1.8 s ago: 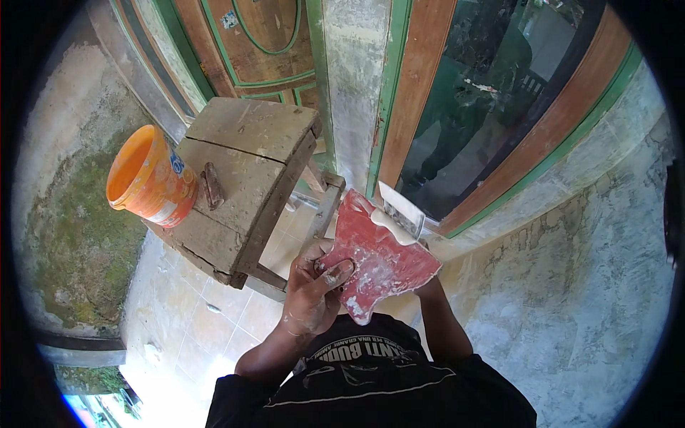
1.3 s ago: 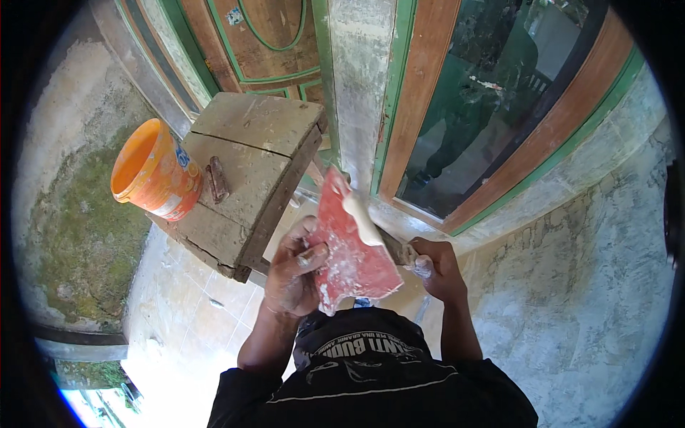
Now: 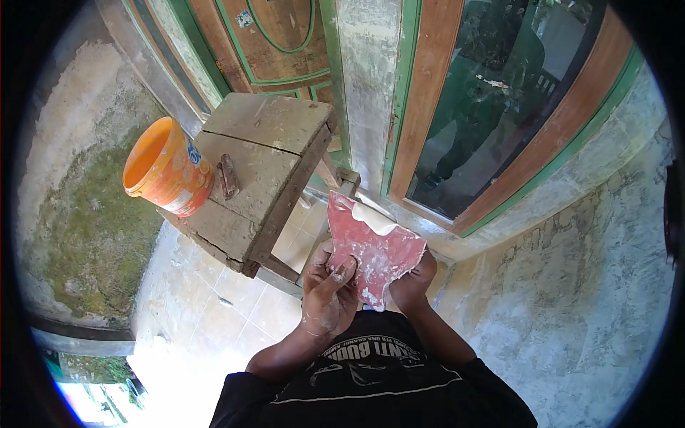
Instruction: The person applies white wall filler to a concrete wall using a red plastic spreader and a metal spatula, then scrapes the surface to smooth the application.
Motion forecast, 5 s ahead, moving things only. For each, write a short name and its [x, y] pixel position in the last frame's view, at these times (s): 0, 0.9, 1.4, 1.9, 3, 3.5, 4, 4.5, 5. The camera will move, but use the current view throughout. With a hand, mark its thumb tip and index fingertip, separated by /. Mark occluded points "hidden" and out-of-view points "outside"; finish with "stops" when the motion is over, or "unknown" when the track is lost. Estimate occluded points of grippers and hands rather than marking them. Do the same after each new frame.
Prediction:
red plastic spreader: [371, 246] [404, 266] [394, 261] [320, 265] [306, 262] [345, 254] [324, 249] [380, 252] [381, 247]
metal spatula: [377, 207] [445, 225] [426, 243] [418, 235] [367, 246] [400, 223] [368, 239] [391, 192] [384, 201]
left hand: [348, 263]/[348, 240] [374, 278]/[374, 253] [366, 264]/[370, 236] [302, 256]/[337, 247] [318, 234]/[350, 239] [331, 256]/[349, 238] [302, 249]/[317, 226] [361, 271]/[352, 250] [366, 262]/[358, 242]
right hand: [382, 252]/[392, 235] [446, 234]/[407, 247] [435, 271]/[400, 284] [416, 271]/[409, 257] [393, 262]/[385, 273] [409, 246]/[402, 228] [392, 258]/[391, 237] [394, 232]/[414, 198] [382, 247]/[395, 228]

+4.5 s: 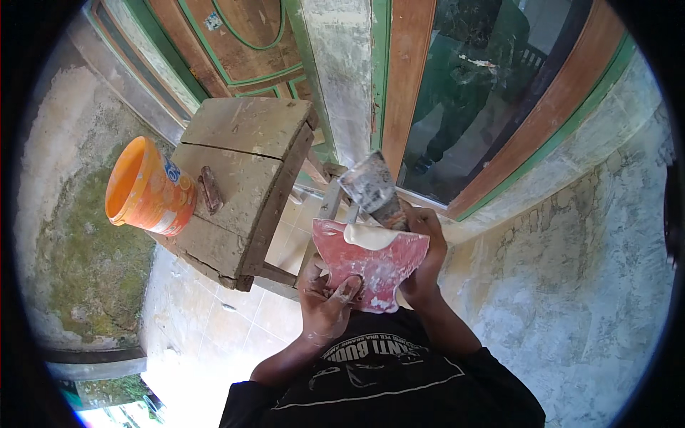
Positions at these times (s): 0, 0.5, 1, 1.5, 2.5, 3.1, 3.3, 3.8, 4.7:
red plastic spreader: [369, 260] [370, 255] [286, 222] [322, 253] [328, 347] [386, 298] [443, 289] [516, 275] [567, 196]
metal spatula: [376, 195] [370, 204] [418, 210] [395, 274] [376, 335] [432, 341] [465, 322] [534, 281] [549, 256]
left hand: [351, 282]/[339, 260] [355, 272]/[345, 252] [270, 248]/[260, 237] [302, 276]/[298, 260] [316, 325]/[325, 314] [364, 289]/[367, 273] [429, 283]/[432, 267] [515, 256]/[519, 247] [560, 181]/[563, 178]
right hand: [383, 236]/[402, 199] [371, 252]/[384, 231] [423, 249]/[435, 223] [420, 309]/[428, 290] [396, 355]/[402, 359] [437, 374]/[428, 371] [469, 351]/[454, 354] [523, 312]/[538, 299] [551, 279]/[530, 279]

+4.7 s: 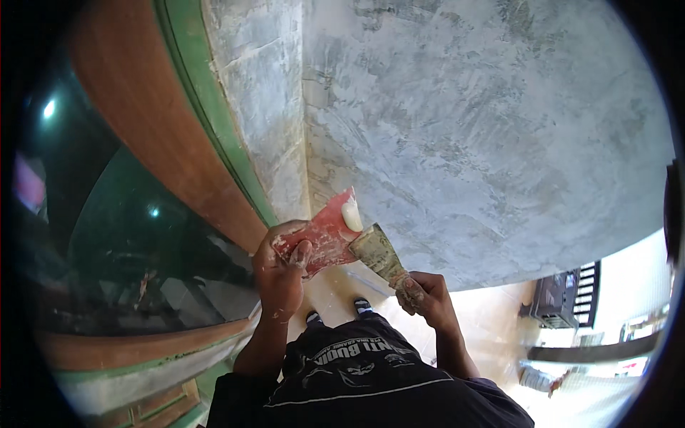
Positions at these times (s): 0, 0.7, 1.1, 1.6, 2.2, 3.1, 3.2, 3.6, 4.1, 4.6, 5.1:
red plastic spreader: [326, 234] [312, 259] [297, 227] [325, 285] [298, 266] [317, 295] [305, 285] [295, 246] [354, 284] [369, 265] [364, 257]
metal spatula: [381, 260] [364, 247] [378, 257] [367, 261] [372, 278] [353, 270] [353, 270] [368, 276] [389, 253] [395, 254] [403, 252]
left hand: [305, 243]/[302, 227] [291, 243]/[296, 228] [273, 231]/[272, 213] [310, 280]/[314, 265] [276, 260]/[280, 243] [296, 276]/[300, 264] [286, 271]/[291, 259] [273, 251]/[274, 233] [332, 273]/[336, 262] [345, 259]/[348, 246] [344, 258]/[340, 239]
right hand: [408, 279]/[395, 290] [388, 269]/[386, 250] [400, 283]/[382, 285] [388, 291]/[371, 293] [390, 305]/[392, 288] [379, 294]/[379, 277] [380, 291]/[380, 277] [389, 300]/[380, 301] [397, 288]/[390, 283] [391, 290]/[397, 269] [411, 293]/[392, 291]

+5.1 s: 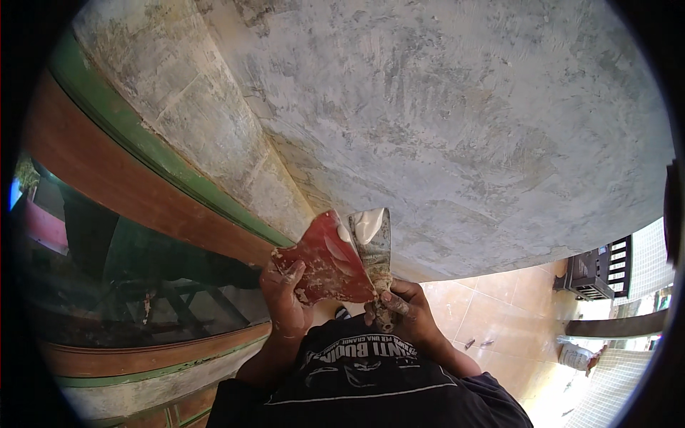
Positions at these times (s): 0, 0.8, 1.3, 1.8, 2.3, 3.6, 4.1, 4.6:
red plastic spreader: [326, 263] [338, 255] [302, 230] [222, 176] hidden hidden hidden hidden
metal spatula: [375, 251] [376, 239] [395, 252] [389, 230] [379, 225] [422, 210] [418, 210] [430, 214]
left hand: [304, 267]/[300, 247] [313, 252]/[313, 234] [272, 236]/[283, 213] [175, 172]/[189, 154] unknown
right hand: [384, 296]/[368, 294] [379, 285]/[369, 281] [410, 289]/[394, 278] [417, 272]/[386, 256] [414, 268]/[383, 258] [443, 251]/[418, 247] [438, 252]/[414, 246] [453, 255]/[424, 246]

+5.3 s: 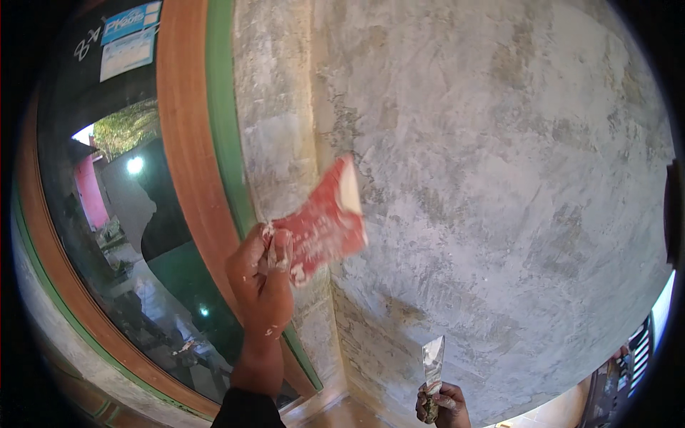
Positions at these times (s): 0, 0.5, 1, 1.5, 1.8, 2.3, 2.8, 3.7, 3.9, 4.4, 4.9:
red plastic spreader: [324, 223] [322, 288] [326, 356] [292, 374] [273, 354] [283, 371] [296, 404] [299, 379] [293, 381] [283, 380] [285, 385]
metal spatula: [432, 367] [389, 324] [384, 328] [325, 377] [371, 391] [325, 384] [321, 399] [320, 408] [328, 404] [319, 407] [305, 405]
left hand: [281, 229]/[291, 239] [277, 296]/[288, 290] [301, 345]/[306, 340] [277, 353]/[285, 350] [254, 344]/[259, 340] [267, 378]/[269, 366] [282, 388]/[286, 384] [282, 391]/[282, 377] [275, 392]/[275, 378] [267, 393]/[268, 382] [268, 400]/[272, 390]
right hand: [441, 395]/[423, 390] [403, 356]/[392, 360] [383, 364]/[378, 360] [356, 388]/[349, 380] [368, 393]/[367, 385] [336, 408]/[332, 416] [334, 418]/[337, 404] outside [336, 425]/outside [329, 427]/outside [315, 423]/outside

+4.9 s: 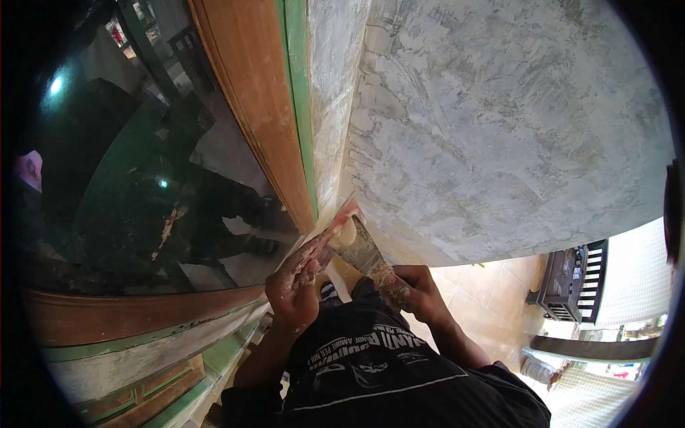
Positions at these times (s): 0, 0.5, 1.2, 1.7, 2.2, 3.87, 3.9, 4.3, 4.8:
red plastic spreader: [330, 230] [331, 228] [324, 240] [366, 276] [359, 235] [398, 220] [394, 219] [353, 174] [360, 124]
metal spatula: [362, 251] [370, 264] [380, 271] [400, 234] [427, 228] [428, 195] [429, 196] [460, 198] [467, 206]
left hand: [312, 264]/[311, 244] [304, 257]/[298, 237] [303, 266]/[301, 249] [335, 268]/[336, 250] [333, 236]/[328, 216] [374, 214]/[371, 201] [371, 213]/[369, 201] [340, 182]/[339, 178] [373, 139]/[363, 125]
right hand: [391, 276]/[383, 294] [398, 288]/[396, 302] [406, 293]/[402, 309] [410, 266]/[404, 261] [434, 239]/[432, 226] [444, 229]/[425, 227] [446, 228]/[427, 227] [467, 228]/[450, 223] [473, 235]/[457, 229]

